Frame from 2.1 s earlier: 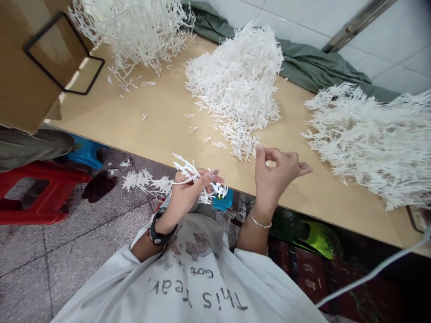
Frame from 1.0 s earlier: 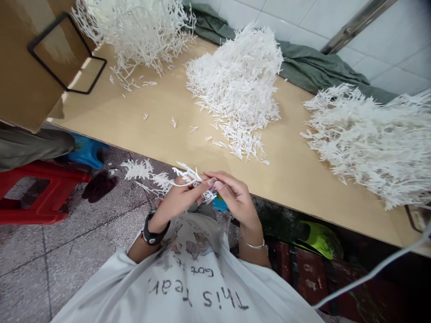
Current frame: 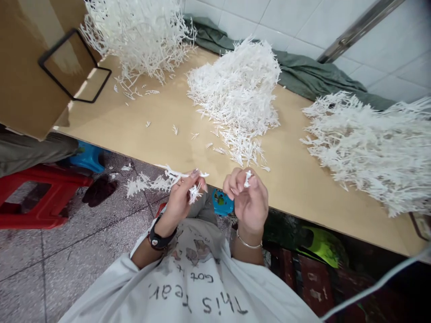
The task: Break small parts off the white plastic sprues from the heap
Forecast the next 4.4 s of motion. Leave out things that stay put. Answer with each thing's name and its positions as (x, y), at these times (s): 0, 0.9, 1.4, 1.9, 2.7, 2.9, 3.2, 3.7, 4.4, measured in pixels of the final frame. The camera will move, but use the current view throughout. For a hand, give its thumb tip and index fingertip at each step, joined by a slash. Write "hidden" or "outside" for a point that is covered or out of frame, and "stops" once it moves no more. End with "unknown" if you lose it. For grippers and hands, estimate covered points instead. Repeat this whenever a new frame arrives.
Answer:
white branching plastic sprue: (176, 181) (149, 174) (191, 174) (201, 178) (212, 186) (213, 186) (223, 198) stops
left hand: (199, 170)/(201, 189) (158, 158)/(168, 176) (196, 171)/(200, 185) (213, 202)/(220, 184) (214, 182)/(214, 190) (214, 182)/(210, 196) (224, 196)/(212, 214) (219, 203)/(211, 227) (222, 194)/(209, 211)
right hand: (252, 177)/(240, 195) (183, 146)/(186, 137) (206, 175)/(202, 169) (226, 171)/(221, 174) (224, 186)/(223, 180) (214, 181)/(217, 195) (239, 178)/(238, 201) (248, 170)/(246, 202) (229, 180)/(221, 192)

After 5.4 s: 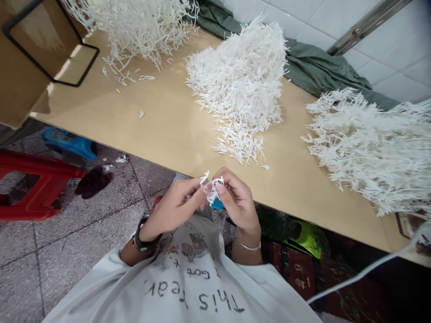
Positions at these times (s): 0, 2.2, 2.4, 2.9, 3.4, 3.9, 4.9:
white branching plastic sprue: (211, 188) (204, 216) (211, 214) (203, 195) (214, 209) (207, 211) (210, 216)
left hand: (210, 188)/(200, 205) (209, 209)/(190, 230) (208, 204)/(201, 231) (202, 182)/(210, 201) (222, 209)/(213, 225) (206, 192)/(203, 217) (219, 201)/(198, 232)

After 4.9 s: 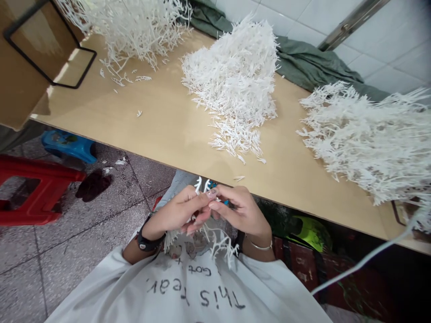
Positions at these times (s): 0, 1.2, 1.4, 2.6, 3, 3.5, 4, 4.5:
white branching plastic sprue: (209, 206) (214, 204) (208, 195) hidden (202, 204) (192, 196) (213, 177) (211, 182)
left hand: (217, 191)/(198, 222) (222, 198)/(201, 240) (210, 206)/(200, 182) unknown
right hand: (207, 204)/(214, 212) (233, 195)/(230, 220) (223, 195)/(232, 222) (291, 197)/(261, 222) (252, 140)/(258, 138) (233, 152)/(230, 161) (251, 145)/(256, 140) (220, 186)/(215, 169)

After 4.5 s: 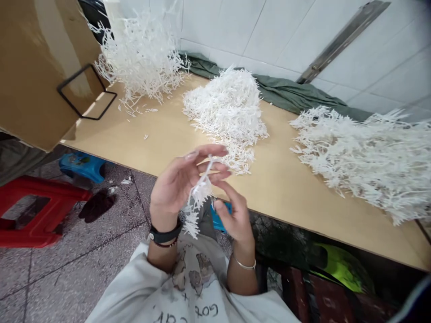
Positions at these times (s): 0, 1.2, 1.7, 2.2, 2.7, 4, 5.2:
white branching plastic sprue: (201, 190) (206, 218) (207, 224) (212, 212) (218, 220) (214, 220) (201, 228)
left hand: (198, 151)/(221, 150) (196, 211)/(200, 219) (203, 209)/(219, 215) (222, 218)/(228, 212) (225, 219)/(219, 226) (212, 200)/(206, 229) (197, 210)/(185, 235)
right hand: (214, 199)/(210, 183) (219, 213)/(217, 209) (237, 218)/(241, 212) (236, 210)/(247, 204) (218, 227)/(231, 225) (283, 176)/(267, 203) (295, 173)/(276, 199)

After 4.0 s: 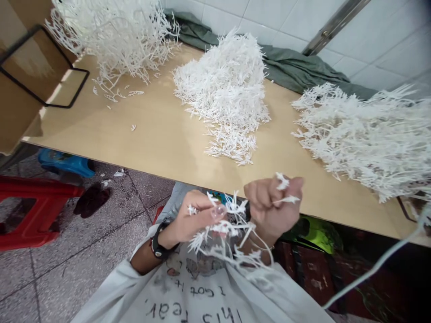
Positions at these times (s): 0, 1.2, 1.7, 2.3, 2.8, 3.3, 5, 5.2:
white branching plastic sprue: (222, 226) (209, 239) (201, 198) (185, 190) (184, 191) (184, 193) (185, 196) (197, 199)
left hand: (220, 207)/(212, 233) (204, 224)/(190, 244) (207, 181)/(203, 204) (194, 172)/(191, 191) (191, 173)/(190, 191) (192, 174)/(190, 193) (200, 181)/(195, 199) (215, 187)/(208, 204)
right hand: (304, 174)/(280, 202) (329, 175)/(291, 198) (259, 147)/(251, 144) (192, 221)/(193, 224) (196, 221)/(196, 224) (204, 224)/(200, 224) (237, 203)/(224, 212) (219, 202)/(221, 206)

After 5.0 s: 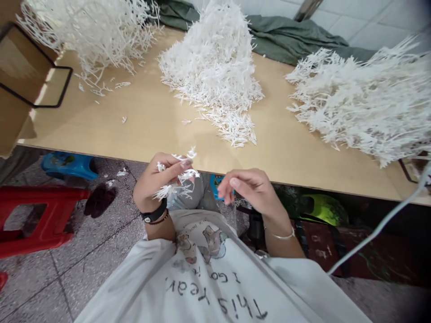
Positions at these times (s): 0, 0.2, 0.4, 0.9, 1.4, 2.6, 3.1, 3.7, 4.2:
white branching plastic sprue: (179, 176) (191, 177) (182, 172) (212, 191) (214, 196) (209, 166) (205, 170) (203, 173) (205, 166)
left hand: (191, 158)/(189, 178) (206, 162)/(203, 182) (195, 157)/(196, 176) (223, 195)/(212, 205) (228, 206)/(217, 214) (216, 159)/(206, 152) (213, 164)/(198, 154) (211, 161)/(205, 178) (205, 161)/(202, 173)
right hand: (229, 175)/(219, 187) (216, 182)/(219, 185) (210, 196)/(214, 200) (228, 188)/(222, 192) (230, 178)/(235, 197) (218, 164)/(213, 155) (221, 157)/(211, 165) (220, 161)/(217, 186) (206, 161)/(201, 173)

